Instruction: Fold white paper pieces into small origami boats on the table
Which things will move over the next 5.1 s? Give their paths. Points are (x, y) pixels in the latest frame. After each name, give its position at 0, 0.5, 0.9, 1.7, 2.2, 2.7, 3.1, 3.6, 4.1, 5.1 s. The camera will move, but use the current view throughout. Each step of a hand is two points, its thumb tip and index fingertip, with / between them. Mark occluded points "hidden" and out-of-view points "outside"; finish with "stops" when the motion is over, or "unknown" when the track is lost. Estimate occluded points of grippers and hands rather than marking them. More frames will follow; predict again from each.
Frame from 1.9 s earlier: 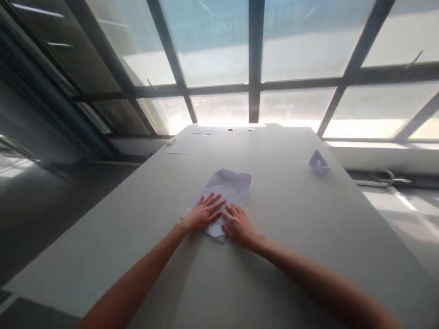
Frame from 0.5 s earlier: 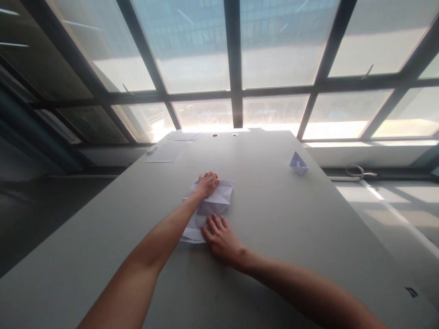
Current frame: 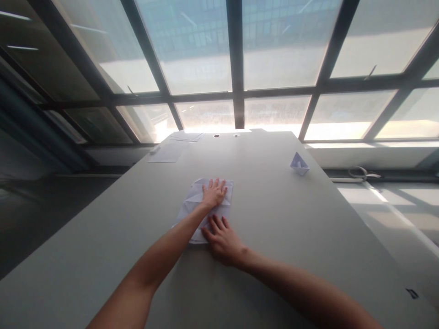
white origami boat paper: (299, 164) (299, 164) (299, 164) (299, 164) (299, 164) (299, 164) (299, 164) (298, 163) (249, 188) (260, 201)
left hand: (226, 188)/(225, 181) (212, 185)/(205, 179) (202, 185)/(197, 183) (212, 187)/(209, 179) (224, 188)/(222, 181) (236, 187)/(234, 179) (234, 183)/(233, 178) (242, 186)/(246, 181) (244, 185)/(243, 173) (251, 197)/(259, 188)
right hand: (209, 243)/(202, 228) (216, 214)/(219, 199) (217, 209)/(222, 197) (214, 212)/(219, 198) (202, 247)/(202, 224) (195, 260)/(200, 226) (222, 255)/(217, 239) (304, 174)/(303, 168) (253, 204)/(251, 205) (265, 191)/(263, 196)

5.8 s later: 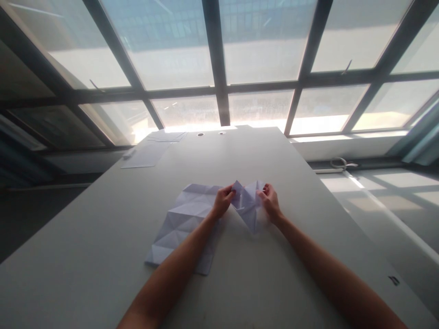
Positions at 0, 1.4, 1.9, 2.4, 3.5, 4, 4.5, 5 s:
creased white paper sheet: (189, 222) (189, 222) (189, 222) (189, 222) (189, 222) (184, 228) (161, 246) (160, 244)
white origami boat paper: (247, 204) (254, 187) (255, 190) (261, 188) (250, 219) (258, 216) (252, 228) (253, 225)
left hand: (237, 190)/(241, 186) (241, 198)/(239, 185) (236, 187)/(240, 183) (232, 183)/(235, 186) (220, 214)/(216, 198) (227, 194)/(229, 187) (208, 199)/(206, 188) (249, 207)/(250, 195)
right hand: (258, 189)/(260, 187) (270, 185)/(267, 191) (273, 184)/(272, 187) (286, 182)/(284, 184) (279, 193)/(276, 191) (259, 209)/(258, 197) (252, 222)/(246, 208) (253, 203)/(253, 192)

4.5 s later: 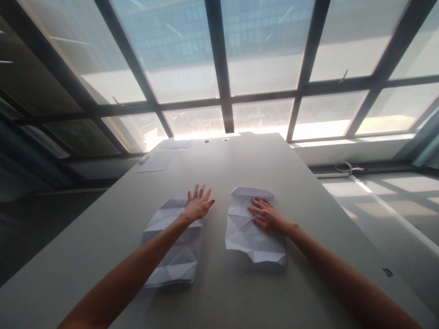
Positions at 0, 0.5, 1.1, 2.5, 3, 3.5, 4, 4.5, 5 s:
white origami boat paper: (254, 226) (255, 223) (255, 215) (250, 198) (253, 202) (252, 216) (254, 220) stops
left hand: (214, 199)/(212, 189) (251, 206)/(252, 196) (251, 208)/(248, 196) (248, 207)/(249, 196) (248, 207)/(245, 194) (249, 208)/(251, 196) (250, 206)/(250, 194) (243, 200)/(236, 190) (252, 208)/(252, 195)
right hand: (254, 220)/(248, 207) (255, 203)/(255, 193) (260, 188)/(263, 181) (250, 206)/(250, 196) (264, 198)/(268, 187) (260, 214)/(257, 201) (246, 199)/(246, 190) (257, 196)/(260, 185) (254, 200)/(252, 190)

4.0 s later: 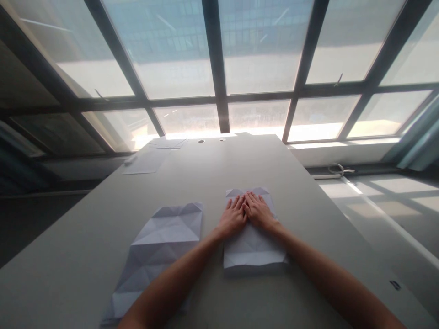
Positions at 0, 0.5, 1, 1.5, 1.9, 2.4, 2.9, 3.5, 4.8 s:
left hand: (248, 212)/(249, 198) (241, 205)/(234, 194) (250, 215)/(250, 200) (243, 208)/(237, 196) (239, 204)/(236, 192) (247, 212)/(245, 199) (247, 211)/(246, 199) (247, 211)/(246, 199) (242, 210)/(245, 199)
right hand: (244, 205)/(244, 194) (255, 201)/(258, 189) (253, 206)/(250, 194) (261, 199)/(264, 188) (264, 198)/(268, 188) (256, 203)/(251, 192) (255, 202)/(257, 191) (262, 198)/(267, 188) (269, 192)/(266, 185)

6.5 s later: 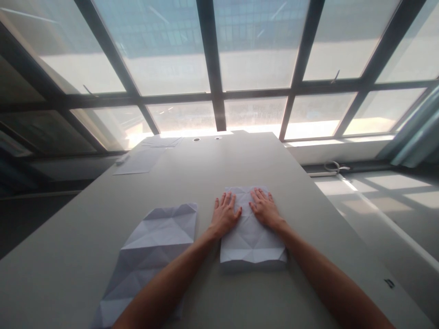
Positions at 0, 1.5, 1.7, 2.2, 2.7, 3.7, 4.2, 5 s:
white origami boat paper: (250, 226) (250, 212) (252, 212) (251, 211) (250, 209) (249, 203) (251, 209) (252, 212)
left hand: (240, 208)/(235, 195) (247, 214)/(244, 198) (246, 213)/(241, 194) (245, 214)/(237, 193) (239, 208)/(240, 201) (226, 195)/(224, 187) (248, 216)/(247, 199) (252, 217)/(247, 199)
right hand: (251, 203)/(251, 192) (253, 206)/(253, 194) (261, 203)/(263, 191) (257, 211)/(258, 193) (262, 205)/(260, 207) (267, 197)/(269, 186) (265, 204)/(265, 192) (255, 208)/(258, 195)

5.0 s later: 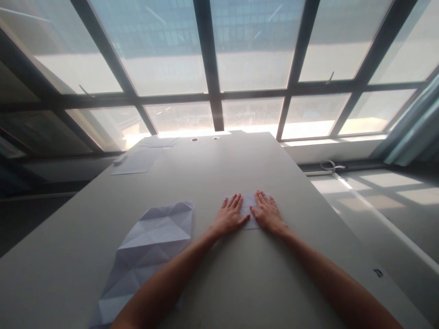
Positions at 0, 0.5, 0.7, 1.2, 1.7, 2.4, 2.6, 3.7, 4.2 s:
left hand: (249, 216)/(244, 198) (240, 208)/(234, 195) (236, 206)/(237, 195) (249, 217)/(251, 203) (250, 216)/(249, 201) (250, 218)/(251, 203) (250, 218)/(248, 201) (248, 214)/(242, 197) (250, 219)/(247, 200)
right hand: (252, 207)/(255, 194) (262, 200)/(267, 189) (263, 200)/(267, 189) (257, 203)/(260, 192) (250, 210)/(252, 196) (254, 208)/(253, 200) (250, 211)/(251, 199) (258, 203)/(256, 192) (268, 201)/(265, 191)

